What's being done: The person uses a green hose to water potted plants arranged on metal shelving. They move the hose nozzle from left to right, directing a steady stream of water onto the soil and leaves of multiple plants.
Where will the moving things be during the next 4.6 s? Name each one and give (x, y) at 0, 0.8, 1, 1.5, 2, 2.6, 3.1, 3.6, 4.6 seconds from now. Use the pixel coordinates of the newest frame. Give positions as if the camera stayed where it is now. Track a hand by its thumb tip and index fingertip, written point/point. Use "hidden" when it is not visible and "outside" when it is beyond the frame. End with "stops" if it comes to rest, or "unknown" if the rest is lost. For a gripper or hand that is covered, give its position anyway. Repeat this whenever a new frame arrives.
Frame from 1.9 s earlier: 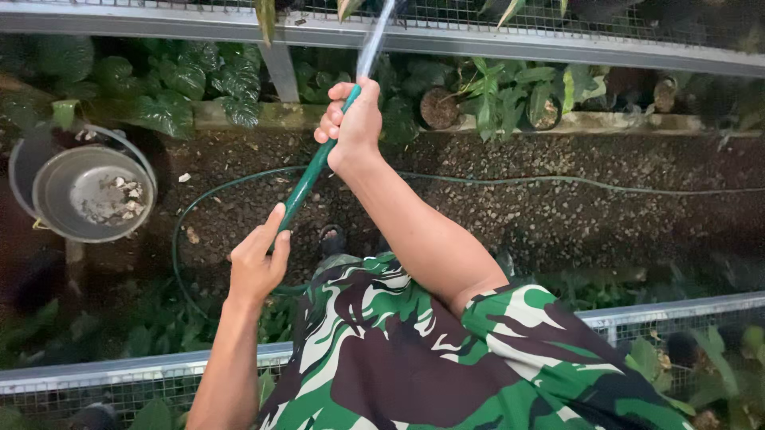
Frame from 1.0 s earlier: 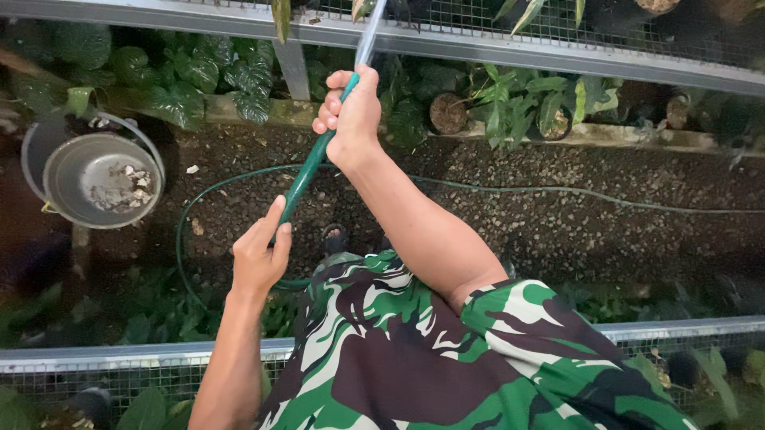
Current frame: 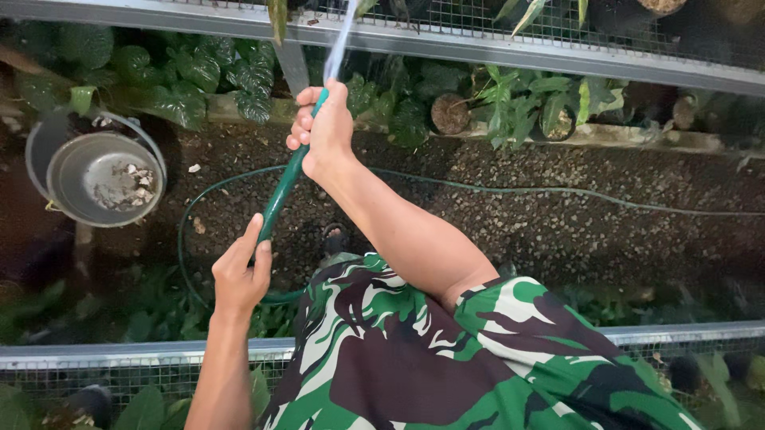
green garden hose: (282, 191) (299, 198) (314, 202) (363, 195) (366, 189) (362, 189) (362, 186) (355, 188) (363, 193)
left hand: (263, 241)/(256, 215) (271, 248)/(267, 222) (294, 236)/(287, 212) (358, 219)/(353, 201) (359, 218)/(350, 221) (350, 211)/(331, 221) (350, 211)/(334, 218) (344, 213)/(327, 222) (351, 217)/(336, 222)
right hand: (333, 81)/(306, 99) (360, 96)/(333, 115) (396, 105)/(367, 119) (442, 120)/(412, 129) (451, 113)/(421, 119) (453, 114)/(425, 120) (453, 110)/(423, 117) (438, 109)/(410, 116) (453, 121)/(424, 126)

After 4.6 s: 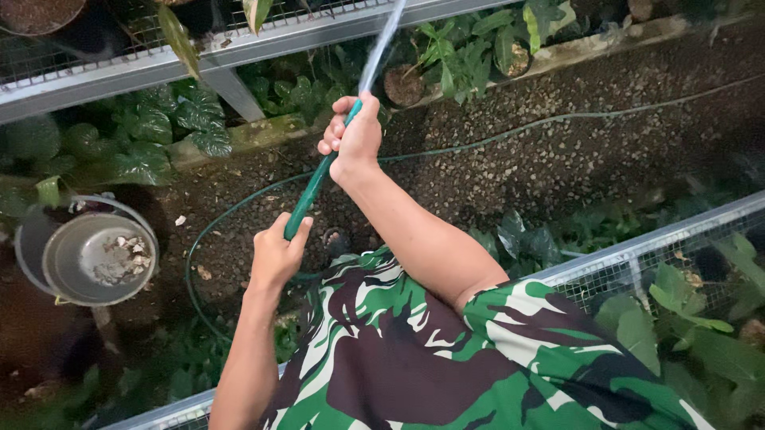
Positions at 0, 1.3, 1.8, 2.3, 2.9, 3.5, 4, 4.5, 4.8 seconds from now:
green garden hose: (310, 193) (315, 193) (317, 183) (323, 176) (321, 180) (319, 180) (319, 187) (325, 189) (329, 182)
left hand: (308, 220)/(297, 230) (314, 218)/(302, 228) (318, 212)/(309, 223) (326, 208)/(314, 218) (324, 209)/(313, 220) (323, 211)/(316, 222) (322, 218)/(312, 231) (326, 218)/(316, 228) (331, 213)/(321, 223)
right hand: (368, 92)/(342, 107) (373, 93)/(347, 109) (369, 77)/(342, 95) (367, 62)/(343, 83) (365, 65)/(340, 86) (354, 66)/(332, 89) (357, 77)/(335, 98) (368, 83)/(345, 102) (371, 72)/(348, 93)

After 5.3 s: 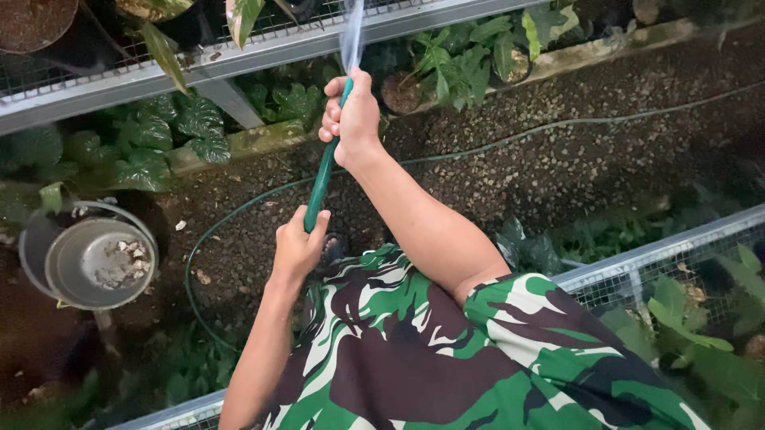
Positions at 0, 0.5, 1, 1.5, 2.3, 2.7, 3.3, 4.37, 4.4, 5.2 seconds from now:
green garden hose: (322, 180) (321, 180) (319, 180) (315, 181) (301, 192) (300, 195) (313, 210) (323, 224) (323, 224) (349, 214)
left hand: (325, 213)/(318, 222) (327, 211)/(318, 226) (325, 210)/(316, 222) (322, 211)/(314, 220) (315, 240)/(313, 258) (316, 249)/(314, 261) (328, 259)/(325, 276) (330, 271)/(329, 281) (330, 271)/(329, 280) outside/(489, 409)
right hand: (357, 68)/(335, 91) (357, 64)/(334, 88) (353, 64)/(330, 88) (348, 63)/(325, 87) (321, 51)/(299, 79) (315, 52)/(295, 80) (323, 78)/(305, 106) (341, 98)/(322, 123) (340, 97)/(321, 123) (360, 80)/(342, 107)

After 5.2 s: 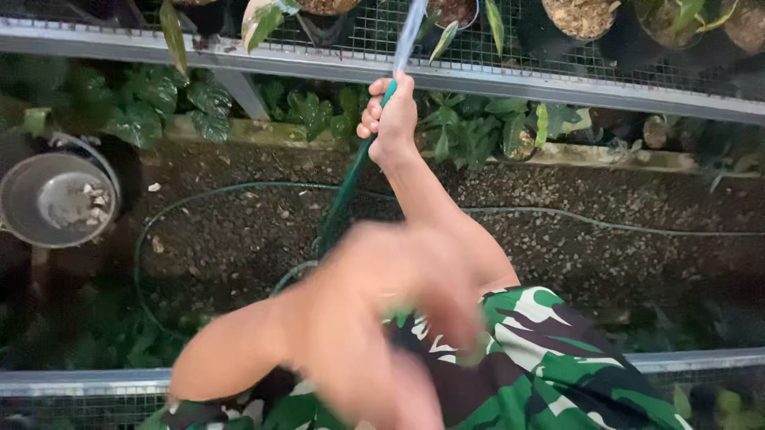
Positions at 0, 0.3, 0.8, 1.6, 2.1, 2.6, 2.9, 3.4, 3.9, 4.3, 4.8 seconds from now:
green garden hose: (348, 188) (354, 200) (388, 110) (356, 166) (341, 181) (337, 187) (337, 193) (343, 204) (347, 205) (350, 200) (350, 194)
left hand: (416, 375)/(423, 333) outside (423, 151)/(410, 112) (359, 197)/(356, 193) (334, 231)/(324, 248) (331, 236)/(332, 239) (332, 242)/(334, 240) (335, 250)/(334, 248) (336, 250)/(338, 248) (339, 244)/(336, 256) (340, 241)/(336, 255)
right hand: (403, 74)/(378, 91) (410, 84)/(384, 101) (400, 85)/(387, 102) (406, 66)/(382, 84) (395, 56)/(372, 74) (389, 67)/(365, 84) (382, 76)/(361, 94) (390, 87)/(369, 106) (402, 93)/(379, 110) (405, 81)/(383, 99) (400, 72)/(378, 91)

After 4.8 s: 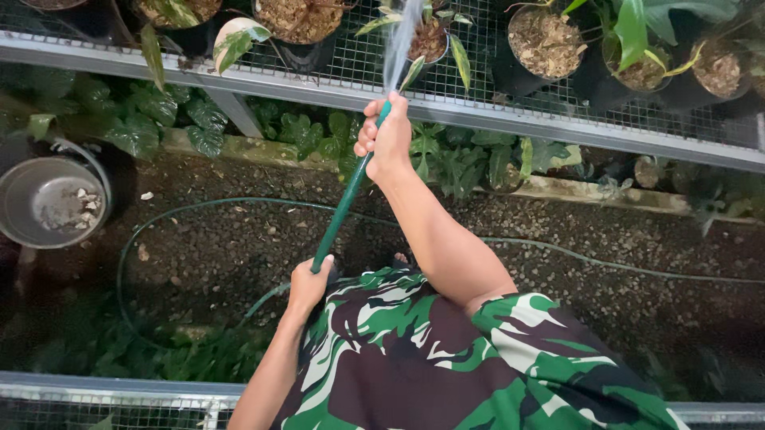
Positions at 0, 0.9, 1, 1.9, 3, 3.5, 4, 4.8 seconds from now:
green garden hose: (342, 210) (343, 212) (342, 213) (344, 207) (353, 186) (353, 185) (355, 181) (353, 189)
left hand: (330, 257)/(325, 271) (329, 259)/(325, 272) (329, 259)/(324, 271) (332, 253)/(328, 264) (338, 239)/(333, 252) (339, 238)/(335, 249) (340, 236)/(334, 253) (340, 243)/(333, 259)
right hand: (395, 94)/(372, 111) (400, 100)/(376, 116) (401, 101)/(378, 116) (404, 85)/(381, 103) (410, 52)/(387, 71) (412, 49)/(389, 69) (411, 42)/(388, 65) (411, 58)/(388, 77)

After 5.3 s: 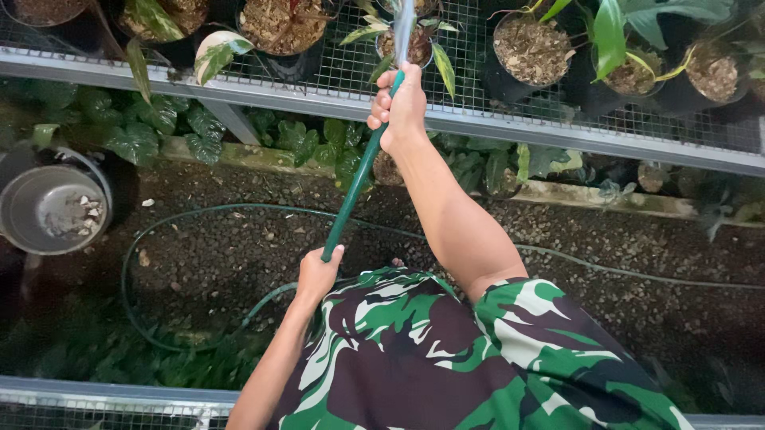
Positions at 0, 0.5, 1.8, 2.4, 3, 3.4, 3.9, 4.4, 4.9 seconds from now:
left hand: (341, 247)/(336, 261) (344, 238)/(338, 254) (347, 236)/(340, 252) (344, 242)/(336, 259) (345, 245)/(337, 262) (345, 247)/(338, 263) (382, 362)/(395, 346) outside outside
right hand: (408, 63)/(386, 82) (415, 48)/(391, 67) (407, 36)/(387, 59) (409, 51)/(386, 72) (403, 56)/(381, 76) (408, 62)/(387, 81) (415, 54)/(391, 74) (416, 53)/(392, 72) (412, 43)/(389, 63)

